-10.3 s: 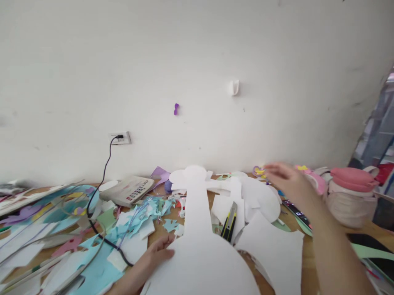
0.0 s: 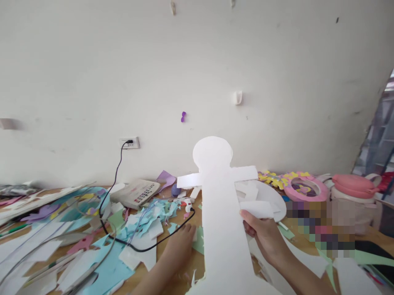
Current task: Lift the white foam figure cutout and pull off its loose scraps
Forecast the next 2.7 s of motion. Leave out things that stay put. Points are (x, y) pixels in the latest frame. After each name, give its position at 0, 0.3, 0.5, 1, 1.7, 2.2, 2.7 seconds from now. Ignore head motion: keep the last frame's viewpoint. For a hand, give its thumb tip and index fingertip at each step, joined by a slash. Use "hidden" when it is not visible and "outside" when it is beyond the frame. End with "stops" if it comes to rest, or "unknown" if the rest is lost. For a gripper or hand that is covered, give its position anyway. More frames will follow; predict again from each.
small white foam strip: hidden (189, 228) (173, 200) (181, 218) (184, 225) (187, 220) (182, 216)
right hand: (238, 211)/(252, 225) (241, 211)/(252, 224) (243, 211)/(258, 225) (246, 214)/(262, 227) (246, 217)/(262, 227) (246, 217)/(263, 231) (245, 217)/(263, 231)

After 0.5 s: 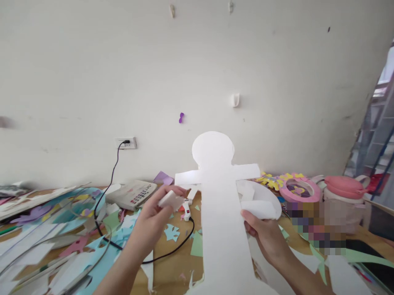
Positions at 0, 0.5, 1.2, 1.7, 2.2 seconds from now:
small white foam strip: (171, 201) (179, 218) (182, 225) (185, 220) (180, 217)
left hand: (176, 207)/(180, 199) (185, 232)/(173, 218) (186, 234)/(177, 214) (189, 219)/(178, 215) (187, 212)/(176, 205)

